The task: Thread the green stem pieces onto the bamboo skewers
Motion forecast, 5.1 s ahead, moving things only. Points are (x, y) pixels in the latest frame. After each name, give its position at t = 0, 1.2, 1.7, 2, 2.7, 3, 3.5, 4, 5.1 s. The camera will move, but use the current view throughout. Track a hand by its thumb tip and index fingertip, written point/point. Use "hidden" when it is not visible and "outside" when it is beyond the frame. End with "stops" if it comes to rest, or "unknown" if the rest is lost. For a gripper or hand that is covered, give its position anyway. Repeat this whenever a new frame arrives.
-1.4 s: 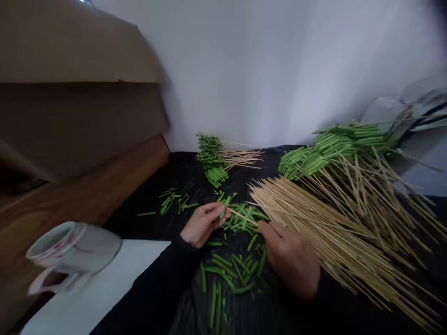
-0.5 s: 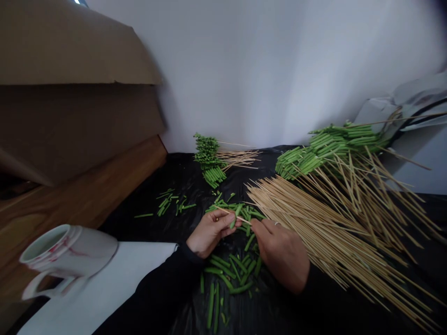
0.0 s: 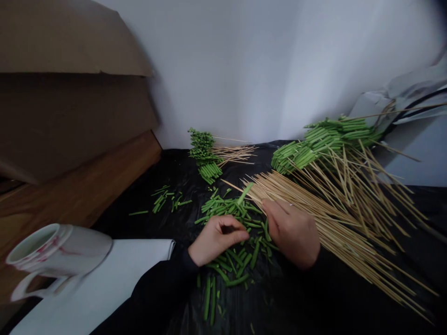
bamboo skewer: (242, 191) (238, 205) (237, 208) (237, 208) (237, 212) (236, 212) (236, 215) (236, 216) (252, 192)
green stem piece: (245, 193) (243, 208) (241, 211) (241, 212) (240, 214) (240, 215) (239, 218) (236, 218) (256, 194)
green stem piece: hidden (211, 195) (213, 198) (214, 199) (215, 203) (215, 204) (220, 206) (230, 212) (253, 192)
left hand: (252, 237)/(247, 239) (211, 197)/(213, 193) (214, 200)/(213, 196) (215, 200)/(213, 197) (218, 203)/(215, 200) (216, 203)/(215, 200) (224, 208)/(223, 207) (232, 213)/(230, 214) (244, 231)/(249, 226)
right hand: (269, 209)/(261, 206) (264, 219)/(252, 212) (263, 222)/(251, 213) (261, 221)/(251, 214) (263, 225)/(251, 218) (263, 227)/(251, 218) (261, 228)/(250, 227) (259, 228)/(247, 224) (276, 206)/(267, 201)

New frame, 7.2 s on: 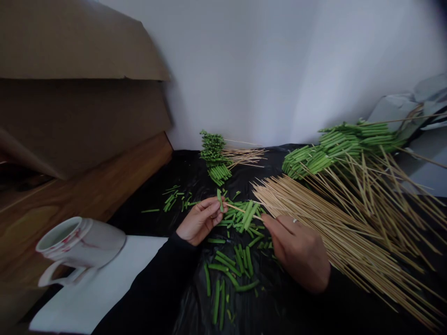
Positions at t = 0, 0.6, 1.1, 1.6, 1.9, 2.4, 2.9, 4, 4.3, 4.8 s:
bamboo skewer: (247, 212) (246, 214) (247, 219) (247, 221) (243, 222) (244, 221) (255, 203) (255, 206) (251, 210) (248, 214)
green stem piece: (251, 216) (251, 218) (251, 221) (250, 223) (245, 223) (247, 222) (261, 207) (260, 208) (255, 213) (251, 217)
green stem piece: (247, 213) (248, 215) (247, 219) (247, 220) (242, 220) (243, 219) (257, 204) (256, 207) (251, 210) (248, 215)
green stem piece: (220, 200) (223, 203) (224, 208) (226, 213) (238, 218) (240, 216) (254, 202) (252, 205) (248, 208) (244, 212)
left hand: (222, 204)/(224, 199) (225, 207)/(225, 203) (228, 211)/(228, 210) (231, 217)/(229, 215) (238, 221)/(237, 212) (239, 220)/(236, 205) (218, 204)/(217, 201) (222, 209)/(220, 208) (221, 205)/(222, 200) (223, 207)/(222, 201)
right hand: (273, 228)/(261, 218) (273, 229)/(262, 219) (274, 230)/(261, 223) (272, 233)/(261, 233) (266, 233)/(255, 226) (268, 231)/(258, 224) (280, 220)/(272, 213) (279, 220)/(271, 215) (276, 225)/(266, 216) (273, 228)/(262, 217)

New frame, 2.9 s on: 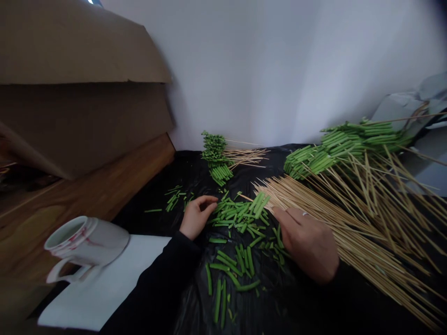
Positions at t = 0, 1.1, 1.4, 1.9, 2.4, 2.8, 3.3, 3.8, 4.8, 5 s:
bamboo skewer: (256, 203) (256, 206) (252, 210) (249, 214) (249, 215) (249, 214) (250, 212) (249, 213) (247, 217) (248, 218)
green stem piece: (262, 207) (260, 208) (256, 213) (252, 217) (252, 218) (252, 217) (254, 215) (253, 216) (252, 219) (251, 220)
green stem piece: (258, 204) (257, 207) (252, 210) (249, 215) (249, 216) (249, 215) (250, 212) (249, 213) (248, 217) (248, 218)
green stem piece: (255, 202) (253, 205) (249, 208) (245, 212) (245, 213) (245, 212) (247, 210) (246, 211) (244, 215) (244, 216)
green stem piece: hidden hidden (222, 196) (224, 197) (226, 201) (223, 198) (226, 203) (224, 205) (224, 212) (224, 213)
left hand: (219, 204)/(219, 201) (223, 209)/(221, 208) (223, 205)/(223, 200) (224, 207)/(223, 201) (226, 208)/(225, 204) (223, 205)/(223, 202) (226, 209)/(227, 202) (225, 206)/(227, 203) (228, 209)/(229, 209) (229, 209)/(230, 211)
right hand: (281, 220)/(273, 213) (280, 220)/(272, 215) (277, 225)/(267, 216) (274, 228)/(263, 217) (274, 229)/(263, 217) (274, 229)/(263, 217) (276, 227)/(265, 217) (275, 228)/(264, 217) (274, 232)/(262, 222) (274, 233)/(262, 224)

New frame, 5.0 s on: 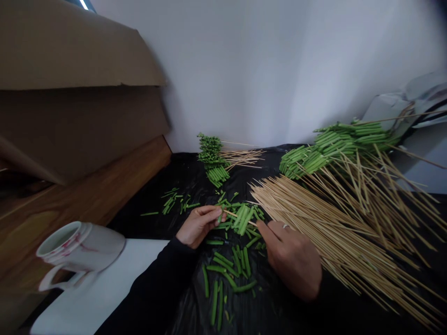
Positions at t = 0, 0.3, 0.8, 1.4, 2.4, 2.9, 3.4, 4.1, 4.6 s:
bamboo skewer: (243, 219) (242, 220) (241, 222) (252, 203) (247, 211) (243, 215) (243, 216) (242, 220) (242, 221)
green stem piece: (247, 221) (246, 222) (244, 223) (258, 207) (252, 214) (248, 218) (248, 219) (246, 222) (246, 223)
green stem piece: (243, 219) (242, 220) (239, 220) (255, 204) (248, 212) (244, 215) (244, 216) (242, 220) (242, 221)
green stem piece: (240, 217) (239, 218) (236, 218) (251, 203) (245, 210) (241, 214) (241, 215) (239, 217) (239, 218)
green stem piece: (220, 215) (220, 217) (232, 222) (246, 204) (241, 210) (237, 215) (237, 216) (235, 218) (235, 219)
green stem piece: hidden hidden hidden hidden (218, 207) (218, 209) (219, 211) (220, 216) (220, 218)
left hand: (224, 211)/(226, 212) (224, 212)/(226, 213) (233, 217)/(233, 218) (214, 204)/(214, 202) (220, 207)/(220, 203) (220, 208)/(222, 204) (221, 210)/(222, 206) (223, 213)/(224, 211) (224, 213)/(224, 214)
right hand: (269, 233)/(257, 225) (268, 234)/(256, 227) (264, 235)/(252, 228) (278, 220)/(269, 211) (273, 226)/(263, 216) (270, 229)/(259, 219) (268, 230)/(259, 219) (269, 234)/(256, 226) (266, 234)/(256, 233)

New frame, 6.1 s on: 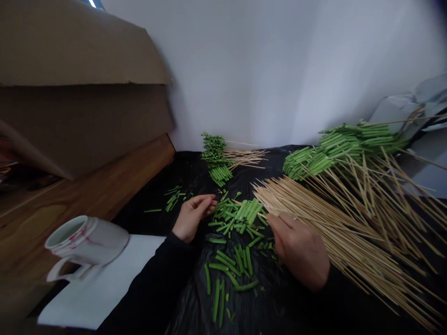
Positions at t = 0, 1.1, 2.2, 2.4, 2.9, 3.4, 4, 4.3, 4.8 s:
bamboo skewer: (249, 210) (248, 212) (246, 216) (246, 216) (246, 216) (246, 218) (245, 220) stops
green stem piece: (255, 213) (253, 214) (251, 218) (251, 218) (251, 218) (250, 220) (249, 223) stops
green stem piece: (251, 210) (250, 212) (247, 216) (247, 216) (247, 216) (246, 218) (245, 220) stops
green stem piece: (248, 208) (246, 210) (244, 214) (244, 214) (244, 214) (243, 216) (242, 219) stops
green stem piece: (244, 209) (242, 211) (240, 215) (240, 215) (240, 215) (239, 217) (238, 219) stops
green stem piece: (240, 210) (238, 211) (235, 216) (236, 216) (235, 216) (235, 218) (234, 220) stops
green stem piece: hidden (219, 201) (222, 208) (222, 208) (222, 207) (222, 210) (222, 217) stops
left hand: (216, 199)/(217, 198) (220, 206)/(219, 204) (223, 208)/(226, 205) (224, 209)/(227, 206) (223, 209)/(227, 206) (225, 210)/(228, 208) (227, 214)/(229, 214) (228, 210)/(229, 212) (229, 214)/(230, 216)
right hand: (277, 226)/(267, 221) (274, 228)/(264, 220) (271, 230)/(261, 223) (271, 230)/(261, 224) (271, 231)/(260, 224) (272, 232)/(260, 225) (272, 236)/(259, 231) (271, 234)/(261, 230) (271, 236)/(260, 235)

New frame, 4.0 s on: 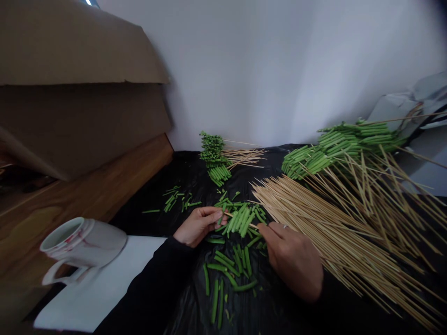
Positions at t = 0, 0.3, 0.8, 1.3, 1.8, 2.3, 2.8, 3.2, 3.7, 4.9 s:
bamboo skewer: (243, 221) (243, 219) (242, 222) (242, 223) (241, 219) (252, 207) (251, 209) (247, 212) (244, 217) (243, 220)
green stem piece: (247, 223) (248, 222) (247, 224) (246, 226) (246, 221) (257, 210) (256, 212) (252, 215) (248, 219) (247, 223)
green stem piece: (244, 221) (244, 219) (243, 222) (243, 223) (242, 219) (254, 208) (252, 209) (249, 212) (245, 217) (243, 220)
green stem piece: (240, 219) (241, 217) (240, 220) (239, 221) (239, 217) (251, 206) (249, 208) (245, 211) (242, 216) (240, 219)
green stem piece: (237, 220) (237, 218) (236, 221) (236, 222) (235, 217) (247, 207) (245, 208) (242, 211) (238, 216) (236, 219)
green stem piece: (233, 221) (233, 219) (233, 222) (232, 222) (232, 217) (243, 207) (241, 208) (238, 211) (235, 216) (233, 219)
green stem piece: (221, 218) (222, 215) (223, 218) (225, 221) (228, 217) (239, 207) (238, 208) (235, 211) (230, 216) (229, 220)
green stem piece: hidden hidden hidden hidden hidden hidden hidden (218, 206) (221, 207) (221, 215)
left hand: (225, 214)/(227, 214) (226, 211)/(227, 212) (227, 214)/(229, 216) (230, 218)/(230, 220) (228, 211)/(229, 217) (220, 214)/(218, 215) (216, 219)/(216, 220) (220, 208)/(219, 209) (221, 209)/(224, 205) (224, 212)/(226, 214)
right hand: (271, 236)/(258, 231) (270, 234)/(259, 230) (269, 236)/(258, 235) (270, 237)/(258, 237) (266, 233)/(257, 229) (277, 223)/(269, 219) (276, 224)/(267, 220) (274, 227)/(263, 220) (270, 231)/(259, 225) (270, 234)/(258, 228)

